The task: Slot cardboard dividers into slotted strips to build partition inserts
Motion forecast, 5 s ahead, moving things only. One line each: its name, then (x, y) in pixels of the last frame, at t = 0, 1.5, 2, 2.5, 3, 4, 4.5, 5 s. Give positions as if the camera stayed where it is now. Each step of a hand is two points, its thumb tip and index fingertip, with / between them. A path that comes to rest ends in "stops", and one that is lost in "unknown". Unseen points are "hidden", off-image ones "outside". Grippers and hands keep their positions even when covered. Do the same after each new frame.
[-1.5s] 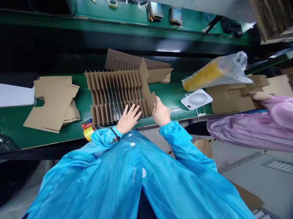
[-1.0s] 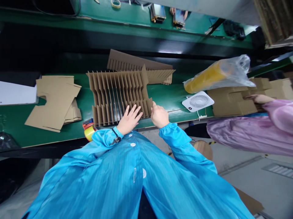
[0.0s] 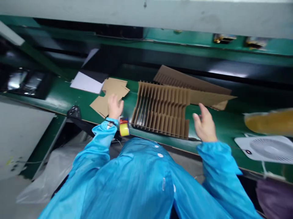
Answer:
notched cardboard divider: (111, 97) (225, 112) (212, 107) (207, 108) (203, 110) (192, 110) (194, 110) (195, 110)
left hand: (123, 102)/(119, 96) (180, 142)/(189, 139) (172, 138)/(176, 132) (172, 138)/(177, 132) (171, 138)/(177, 132) stops
right hand: (191, 114)/(196, 104) (232, 144)/(230, 141) (223, 132)/(220, 125) (215, 126)/(214, 117) (210, 128)/(210, 119) (195, 133)/(194, 125) (196, 121)/(204, 112) (203, 94)/(202, 96)

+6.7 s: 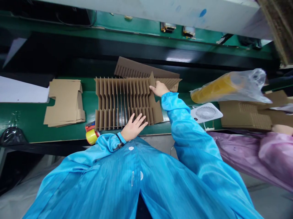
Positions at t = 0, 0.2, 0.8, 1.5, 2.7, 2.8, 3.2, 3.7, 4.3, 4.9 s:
notched cardboard divider: (64, 102) (64, 102) (64, 102) (64, 102) hidden hidden (154, 95) (187, 96) (175, 94) (165, 93)
right hand: (150, 86)/(153, 85) (153, 99)/(154, 97) (149, 104)/(150, 97) (150, 94)/(153, 84) (157, 121)/(154, 121) (147, 122)/(141, 122) (152, 136)/(143, 113) (194, 130)/(185, 124) (185, 114)/(188, 102) (176, 108)/(178, 98)

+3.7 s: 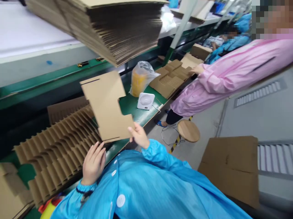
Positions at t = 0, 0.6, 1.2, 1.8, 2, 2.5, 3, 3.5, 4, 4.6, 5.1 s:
notched cardboard divider: (108, 108) (98, 113) (95, 116) (94, 118) (96, 120) (99, 123) (102, 122) (102, 123) hidden hidden hidden
notched cardboard divider: (9, 192) (9, 192) (9, 192) (9, 192) (9, 192) (9, 192) (9, 192) (9, 192) outside (1, 203) outside
cardboard partition grid: (60, 155) (65, 149) stops
left hand: (105, 152)/(109, 145) (110, 150)/(108, 141) (109, 149)/(109, 140) (111, 143)/(114, 137) (111, 143)/(114, 136) (110, 143)/(114, 136) (110, 144)/(114, 137) (110, 144)/(114, 137) (3, 210)/outside outside (38, 181)/(39, 189)
right hand: (128, 128)/(127, 126) (116, 121)/(114, 111) (111, 120)/(109, 111) (109, 124)/(108, 116) (111, 129)/(109, 120) (112, 134)/(112, 125) (100, 122)/(95, 114) (105, 131)/(100, 121) (112, 124)/(111, 117) (112, 134)/(113, 131) (82, 168)/(70, 152)

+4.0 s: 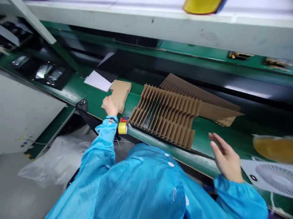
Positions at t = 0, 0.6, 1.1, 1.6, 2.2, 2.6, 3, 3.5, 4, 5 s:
notched cardboard divider: (118, 96) (117, 97) (151, 81) (235, 126) (224, 124) (225, 123) (214, 124) (206, 121) (203, 123) (197, 124)
left hand: (119, 102)/(112, 96) (108, 106)/(102, 105) (151, 118)/(148, 122) (190, 148)/(199, 146) (183, 147)/(187, 141) (183, 147)/(187, 141) (183, 146)/(187, 141) (185, 146)/(190, 146) (185, 147)/(190, 146) (169, 127)/(171, 119)
right hand: (212, 142)/(213, 132) (199, 147)/(197, 142) (176, 147)/(179, 126) (245, 159)/(236, 158) (236, 149)/(230, 145) (237, 148)/(231, 143) (223, 141)/(218, 138) (205, 141)/(202, 138) (202, 130)/(214, 119) (194, 135)/(195, 118)

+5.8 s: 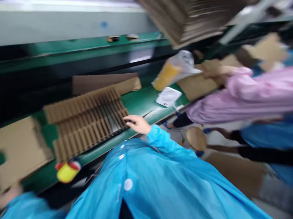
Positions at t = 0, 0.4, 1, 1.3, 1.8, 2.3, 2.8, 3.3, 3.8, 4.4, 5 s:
notched cardboard divider: hidden hidden hidden (102, 110) (136, 96) (131, 96) (128, 100) (128, 103) (126, 104) hidden hidden
notched cardboard divider: hidden hidden (23, 148) (23, 148) (23, 148) (23, 148) (23, 148) (23, 148) (23, 148) (30, 147) (15, 152)
right hand: (128, 124)/(124, 121) (129, 125)/(123, 124) (125, 129)/(120, 128) (124, 129)/(115, 122) (153, 106)/(150, 95) (147, 103)/(141, 93) (139, 110)/(137, 100) (133, 110)/(131, 101) (129, 107)/(124, 99) (144, 118)/(144, 119) (138, 125)/(138, 124)

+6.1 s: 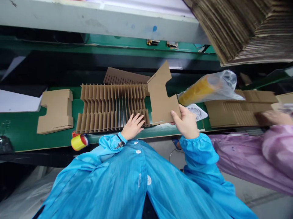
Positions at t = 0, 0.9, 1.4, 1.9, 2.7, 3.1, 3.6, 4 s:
notched cardboard divider: (161, 97) (152, 101) (149, 102) (149, 105) hidden hidden hidden hidden
notched cardboard divider: (55, 111) (55, 111) (55, 111) (55, 111) (57, 111) (58, 112) (50, 110) (65, 89)
left hand: (142, 128)/(144, 121) (142, 127)/(144, 122) (142, 128)/(144, 122) (142, 128)/(144, 122) (51, 129)/(31, 136) (52, 130)/(37, 134) (39, 130)/(23, 130) (72, 126)/(70, 120)
right hand: (171, 111)/(171, 104) (158, 114)/(159, 107) (150, 112)/(153, 102) (145, 109)/(146, 98) (150, 107)/(151, 97) (147, 115)/(147, 104) (146, 119)/(145, 109) (128, 128)/(123, 117)

